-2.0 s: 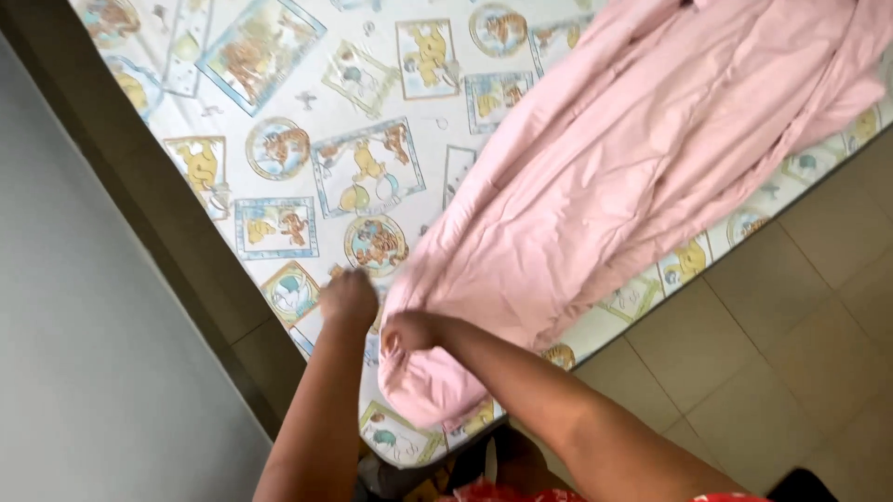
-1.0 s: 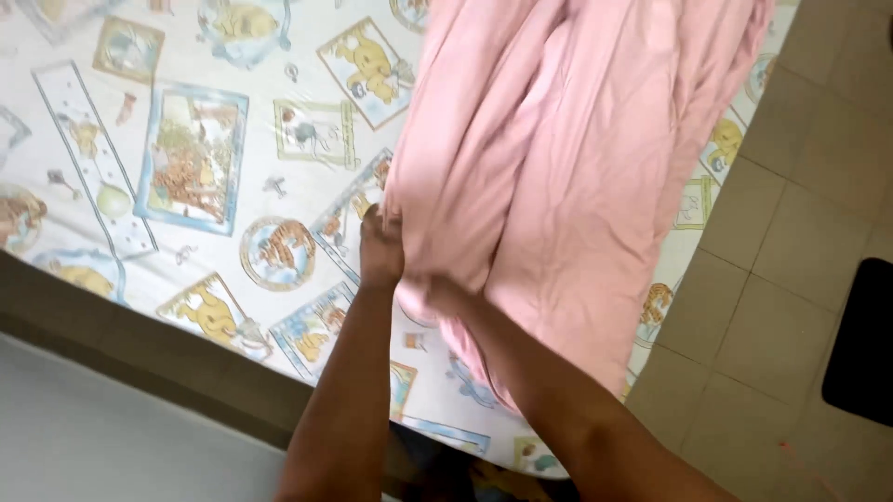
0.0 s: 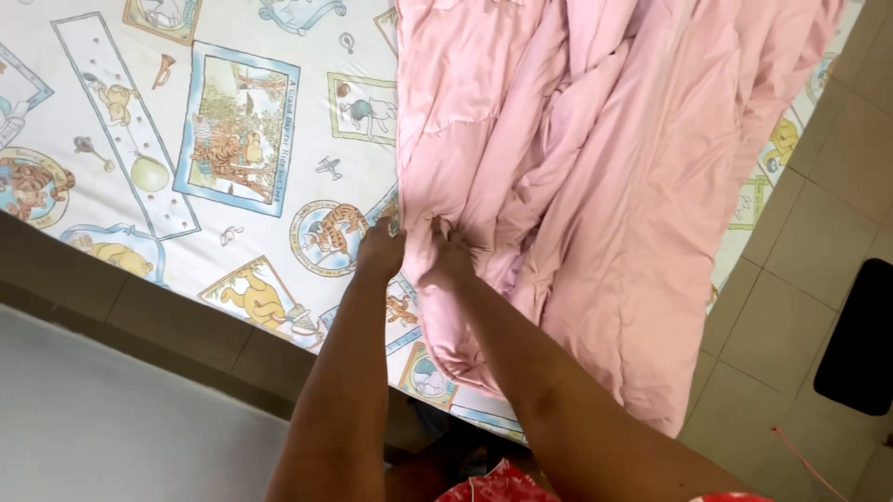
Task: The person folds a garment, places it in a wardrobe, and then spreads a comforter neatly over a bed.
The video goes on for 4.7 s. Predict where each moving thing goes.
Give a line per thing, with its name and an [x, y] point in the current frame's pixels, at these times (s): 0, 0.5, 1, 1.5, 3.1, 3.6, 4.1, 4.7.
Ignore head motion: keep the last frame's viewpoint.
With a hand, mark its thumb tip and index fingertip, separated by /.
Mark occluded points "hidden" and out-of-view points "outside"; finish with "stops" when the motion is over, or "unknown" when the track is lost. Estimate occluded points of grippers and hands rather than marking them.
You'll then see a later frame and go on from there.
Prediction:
pink quilted comforter: [586, 160] [583, 147] [588, 172] [495, 141] outside [443, 39] stops
left hand: [406, 233]/[388, 214] [423, 138]/[410, 146] [457, 92]/[437, 90] [263, 70]/[236, 63] outside [37, 155]/outside [129, 188]/[96, 137] [397, 236]/[394, 155]
right hand: [419, 282]/[445, 215] [448, 236]/[440, 203] [453, 248]/[448, 214] [336, 312]/[319, 294] outside [83, 112]/[83, 84] [272, 182]/[290, 155] [549, 275]/[573, 243]

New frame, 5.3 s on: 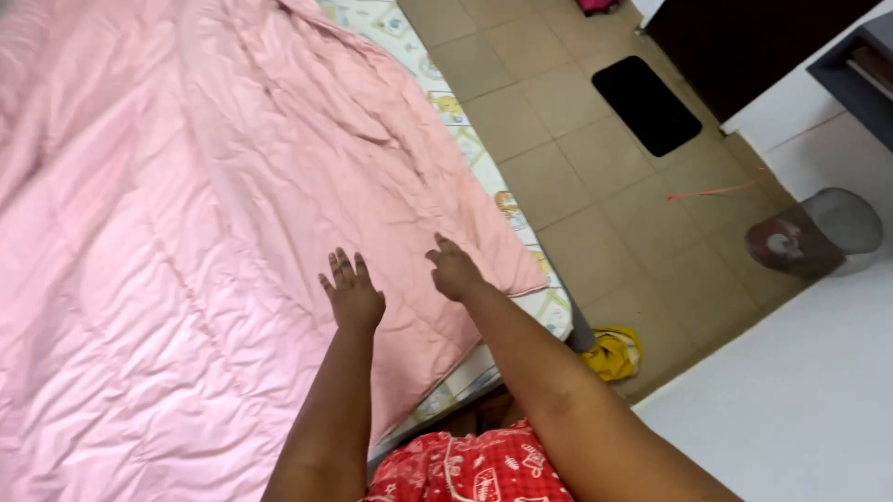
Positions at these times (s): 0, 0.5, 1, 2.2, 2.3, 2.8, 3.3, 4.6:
pink quilted comforter: [209, 223] [209, 223] [209, 223] [439, 299] [428, 343] outside stops
left hand: [379, 292]/[354, 255] [487, 269]/[456, 241] [513, 271]/[493, 244] [624, 391]/[618, 395] [621, 455]/[610, 456] outside outside [280, 299]/[260, 309]
right hand: [436, 272]/[428, 256] [501, 244]/[485, 236] [500, 242]/[485, 234] [626, 384]/[611, 388] [629, 445]/[607, 443] outside outside [255, 267]/[252, 271]

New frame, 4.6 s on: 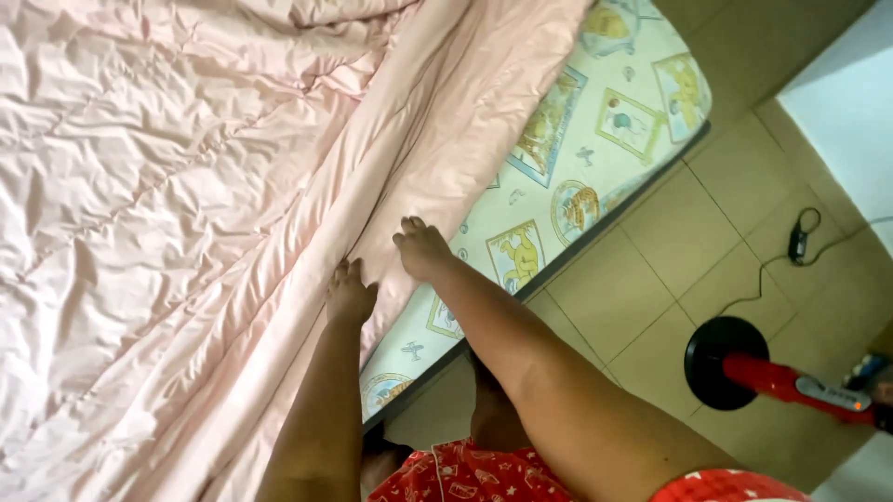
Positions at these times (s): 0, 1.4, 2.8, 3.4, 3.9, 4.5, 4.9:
pink quilted comforter: [209, 195] [209, 195] outside outside [645, 179] stops
left hand: [376, 286]/[357, 259] [737, 370]/[724, 358] outside outside outside outside outside
right hand: [408, 249]/[400, 240] [851, 370]/[818, 343] outside outside outside outside outside

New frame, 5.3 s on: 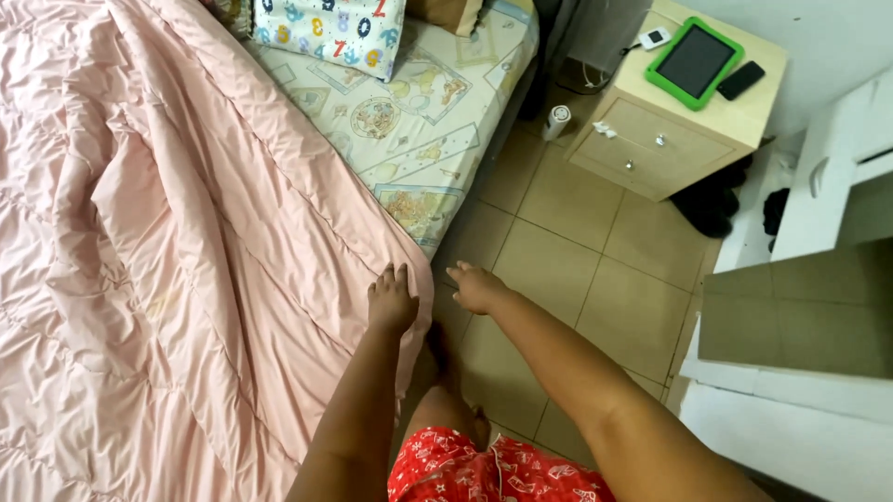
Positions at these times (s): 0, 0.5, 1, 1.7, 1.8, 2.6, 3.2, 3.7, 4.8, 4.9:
pink quilted comforter: [160, 265] [204, 259] [210, 235] [299, 39] [290, 36] [287, 145] [296, 134] [296, 134] [296, 134] [313, 126]
left hand: [417, 299]/[401, 265] [396, 224]/[385, 204] [365, 184]/[340, 167] outside outside [477, 34]/[471, 39] [446, 134]/[438, 144] [478, 270]/[466, 275] [458, 4]/[453, 9] outside/[452, 1]
right hand: [457, 300]/[451, 271] [414, 247]/[412, 234] [405, 239]/[403, 233] outside outside [525, 16]/[525, 14] [458, 57]/[448, 54] [463, 172]/[445, 169] outside outside

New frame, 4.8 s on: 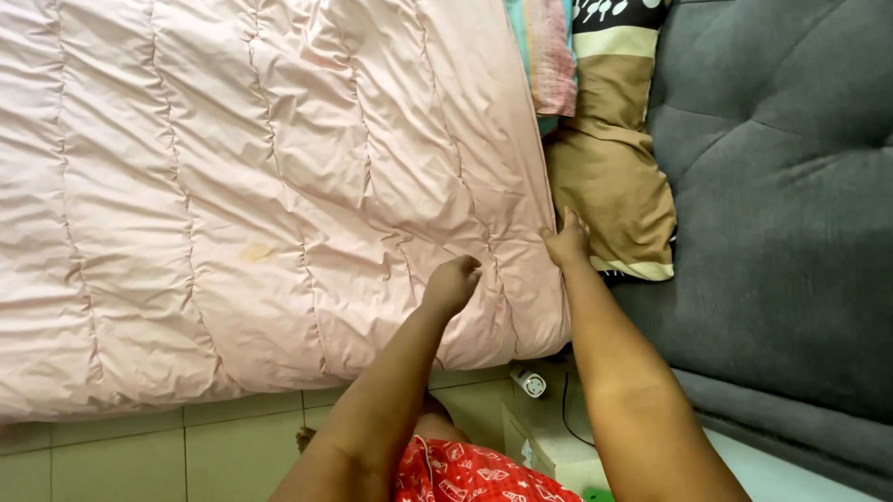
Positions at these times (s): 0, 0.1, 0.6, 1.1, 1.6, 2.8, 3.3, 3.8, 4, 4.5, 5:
pink quilted comforter: [265, 181] [268, 190] [168, 221] outside outside outside outside outside outside outside outside
left hand: [478, 272]/[477, 265] [491, 269]/[487, 258] [433, 244]/[422, 234] [74, 339]/[67, 301] outside outside outside outside outside outside outside
right hand: [539, 228]/[568, 207] [531, 219]/[562, 197] [424, 205]/[424, 191] [173, 13]/outside outside outside outside outside outside outside outside

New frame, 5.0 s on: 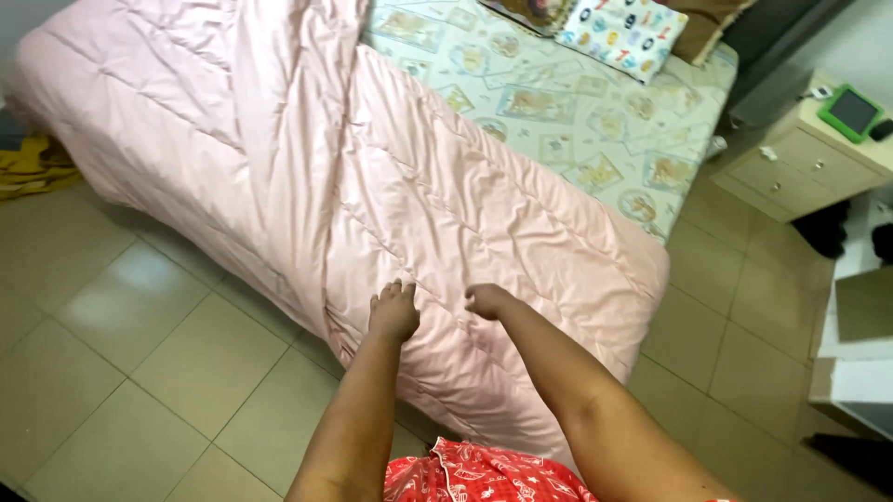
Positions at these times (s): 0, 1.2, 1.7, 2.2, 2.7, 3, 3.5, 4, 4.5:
pink quilted comforter: [356, 202] [334, 151] [314, 136] [286, 129] [280, 157] [288, 150] [288, 150] [229, 102] [140, 36]
left hand: [416, 312]/[411, 285] [253, 124]/[265, 112] [271, 66]/[290, 48] [144, 70]/[157, 67] outside [33, 56]/[55, 56] [59, 10]/[81, 3] [26, 13]/[49, 8] outside
right hand: [468, 310]/[468, 298] [355, 142]/[373, 144] [286, 88]/[301, 81] [116, 101]/[127, 83] [68, 199]/[82, 189] [101, 137]/[120, 132] [137, 81]/[169, 90] [126, 66]/[155, 88] outside

